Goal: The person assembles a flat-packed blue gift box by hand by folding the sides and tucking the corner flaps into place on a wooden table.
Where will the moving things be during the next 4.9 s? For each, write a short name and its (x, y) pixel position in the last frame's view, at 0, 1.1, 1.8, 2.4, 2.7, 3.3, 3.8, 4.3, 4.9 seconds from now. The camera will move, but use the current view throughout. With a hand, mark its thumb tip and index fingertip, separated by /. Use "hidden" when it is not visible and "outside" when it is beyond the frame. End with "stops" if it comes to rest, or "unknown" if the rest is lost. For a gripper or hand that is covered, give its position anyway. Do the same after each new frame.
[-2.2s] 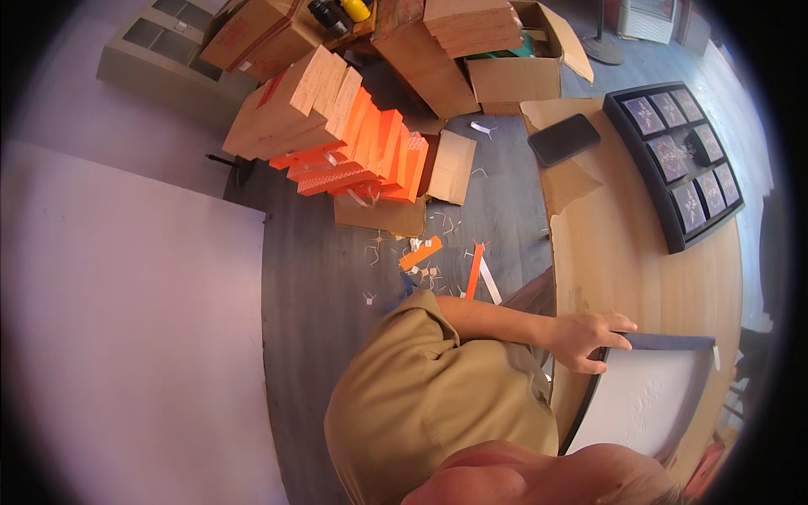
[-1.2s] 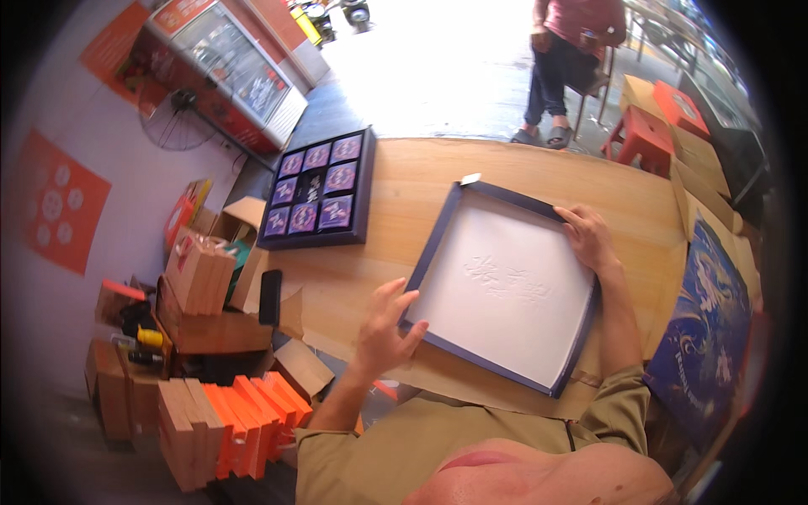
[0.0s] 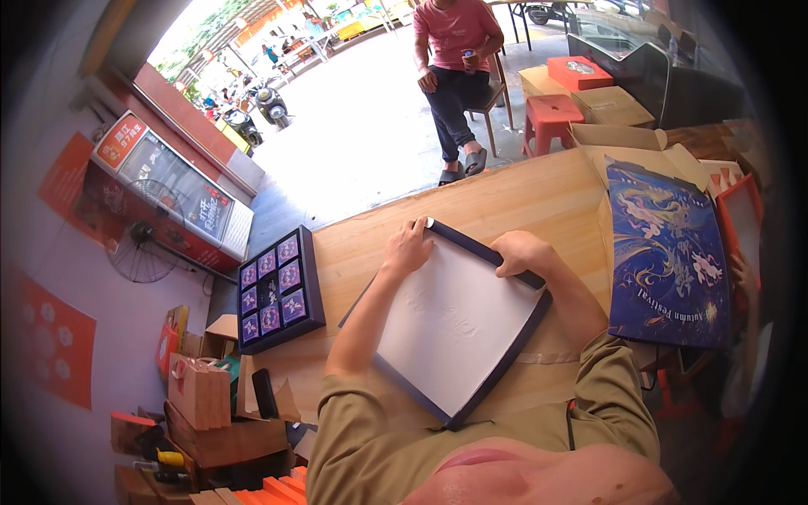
blue gift box lid with white interior: (444, 321) (439, 300) (442, 301) (439, 291) (434, 276) (423, 256) (420, 262) stops
left hand: (430, 243)/(423, 218) (488, 247)/(477, 239) (495, 245)/(492, 245) (507, 261)/(492, 248) (496, 319)/(507, 288) (436, 321)/(440, 313) (445, 326)/(444, 314) (445, 323)/(449, 307) (442, 319)/(443, 304)
right hand: (503, 273)/(498, 259) (494, 256)/(492, 244) (496, 253)/(486, 239) (494, 249)/(486, 222) (490, 245)/(482, 225) (482, 288)/(481, 283) (480, 283)/(477, 279) (482, 279)/(477, 275) (482, 297)/(482, 297)

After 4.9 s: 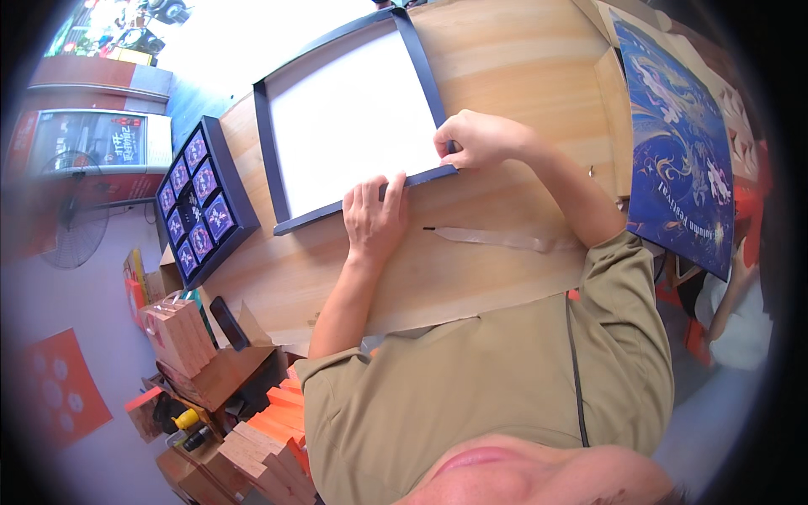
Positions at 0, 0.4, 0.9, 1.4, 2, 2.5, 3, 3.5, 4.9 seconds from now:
blue gift box lid with white interior: (353, 122) (357, 118) (357, 112) (367, 110) (361, 108) (359, 105) (359, 109) (361, 106) (356, 110)
left hand: (400, 190)/(400, 172) (398, 189)/(396, 172) (377, 185)/(369, 167) (317, 218)/(311, 217) (316, 211)/(315, 216) (318, 209)/(316, 209) (314, 203)/(311, 211) (320, 199)/(316, 206) (334, 200)/(314, 199)
right hand: (450, 157)/(450, 157) (457, 180)/(463, 172) (442, 170)/(467, 169) (474, 155)/(491, 151) (461, 150)/(473, 146) (460, 151)/(472, 146) (451, 151)/(468, 152) (443, 149)/(464, 155) (433, 146)/(456, 153)

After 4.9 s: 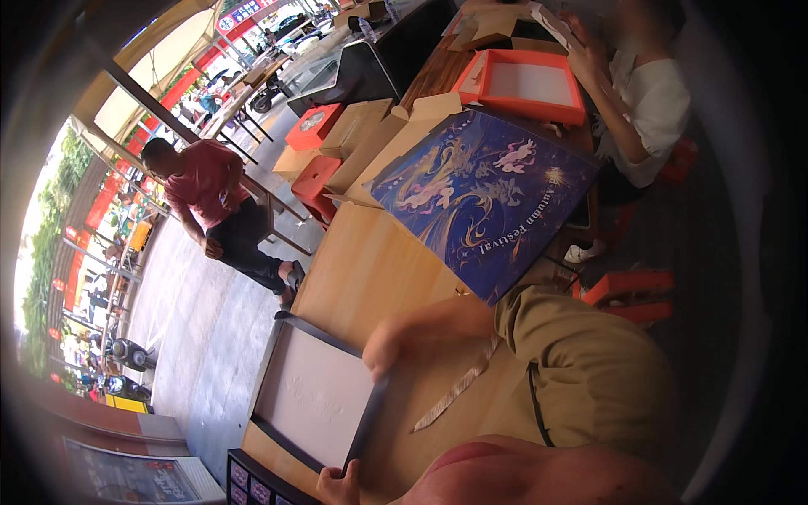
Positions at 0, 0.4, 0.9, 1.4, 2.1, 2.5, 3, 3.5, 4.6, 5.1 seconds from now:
left hand: (355, 457)/(344, 465) (359, 446)/(348, 453) (358, 438)/(347, 444) (359, 421)/(346, 426) (359, 414)/(348, 418) (357, 426)/(347, 429) (354, 439)/(345, 441) (355, 444)/(345, 445) (358, 433)/(349, 433) (359, 436)/(351, 435)
right hand: (376, 380)/(394, 370) (377, 379)/(394, 368) (376, 373)/(390, 365) (372, 379)/(390, 368) (373, 376)/(383, 365) (376, 381)/(374, 371) (390, 377)/(380, 375) stops

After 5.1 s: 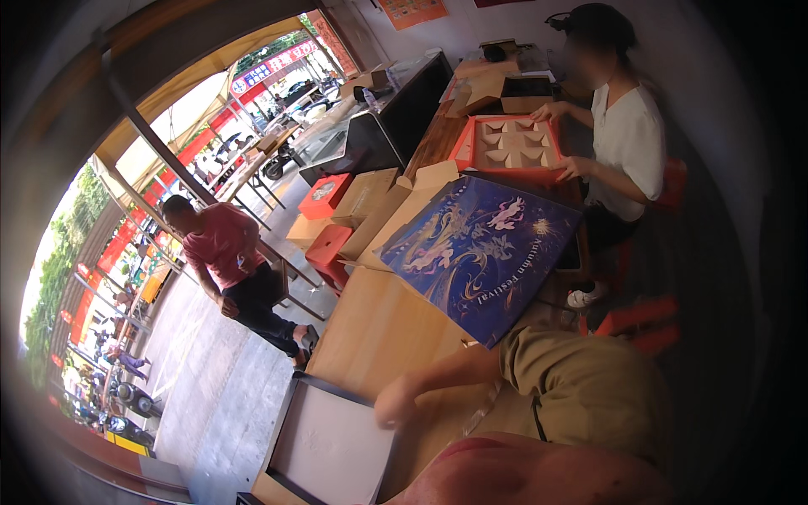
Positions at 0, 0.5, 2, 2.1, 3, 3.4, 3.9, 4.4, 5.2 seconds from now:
left hand: (372, 482)/(364, 482) (372, 488)/(364, 487) (386, 490)/(385, 502) (382, 489)/(384, 499) (377, 471)/(376, 485) (382, 468)/(379, 487) (394, 474)/(385, 488) (381, 473)/(386, 490) (379, 482)/(385, 495)
right hand: (402, 429)/(399, 424) (401, 428)/(397, 420) (413, 393)/(411, 392) (414, 391)/(411, 390) (399, 393)/(398, 385) (402, 389)/(400, 381) (397, 376)/(396, 365) (396, 383)/(393, 368) (403, 383)/(399, 373)

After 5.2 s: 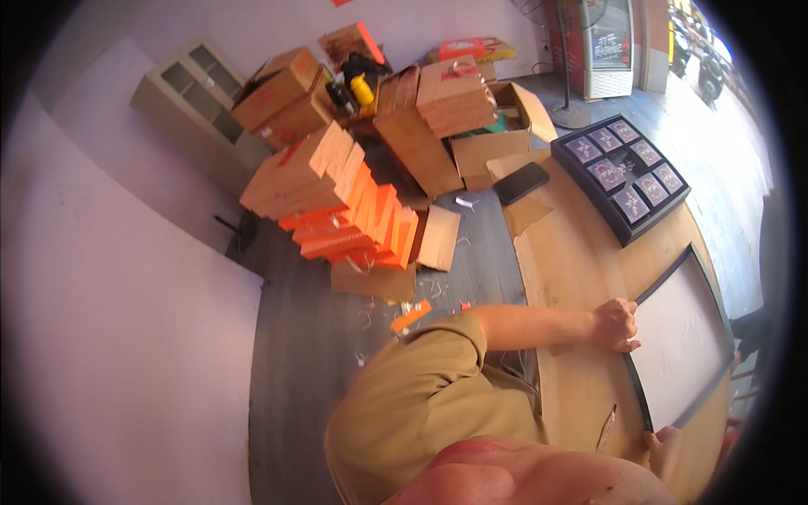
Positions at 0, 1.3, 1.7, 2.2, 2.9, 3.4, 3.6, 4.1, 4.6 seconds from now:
blue gift box lid with white interior: (677, 343) (676, 343) (676, 343) (675, 345) (670, 350) (667, 349) (669, 353) (669, 352) (670, 374)
left hand: (633, 345)/(619, 333) (612, 348)/(606, 331) (610, 351)/(603, 331) (611, 360)/(602, 339) (612, 370)/(605, 346) (608, 370)/(601, 345) (602, 361)/(607, 343) (592, 333)/(597, 327) (593, 360)/(613, 350)
right hand: (651, 437)/(656, 444) (643, 436)/(650, 439) (641, 436)/(647, 440) (638, 440)/(644, 443) (638, 450)/(638, 447) (635, 438)/(637, 441) (632, 431)/(631, 435) (622, 417)/(630, 423) (606, 399)/(611, 401)

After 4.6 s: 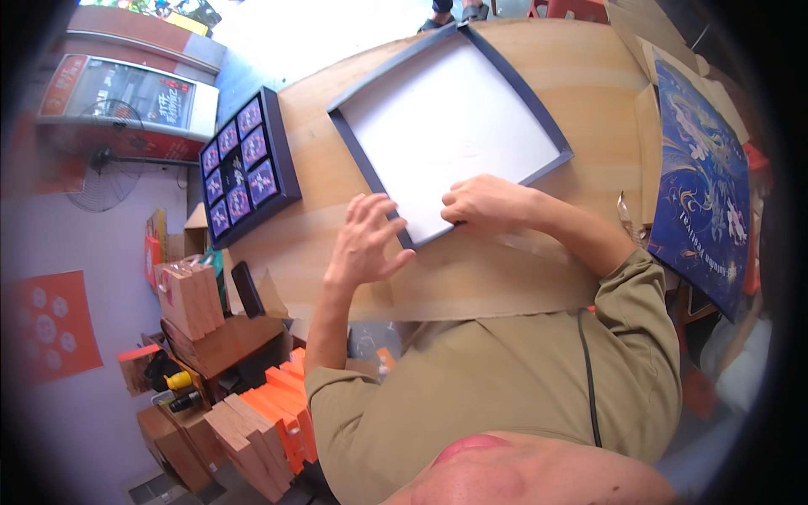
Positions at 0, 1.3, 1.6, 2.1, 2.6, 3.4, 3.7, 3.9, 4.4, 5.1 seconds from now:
blue gift box lid with white interior: (444, 133) (432, 123) (431, 124) (433, 125) (434, 126) (407, 129) (407, 127) (412, 123) (437, 108) (435, 107)
left hand: (410, 249)/(401, 225) (441, 246)/(424, 221) (441, 247)/(424, 222) (440, 252)/(421, 227) (439, 252)/(424, 226) (430, 243)/(414, 221) (431, 245)/(416, 222) (427, 234)/(409, 224) (423, 221)/(414, 216) (415, 221)/(405, 221)
right hand: (460, 226)/(463, 220) (437, 246)/(429, 240) (437, 246)/(432, 237) (440, 247)/(438, 233) (440, 249)/(433, 234) (436, 237)/(437, 232) (434, 238)/(433, 231) (432, 230)/(430, 224) (444, 204)/(444, 201) (450, 204)/(458, 189)

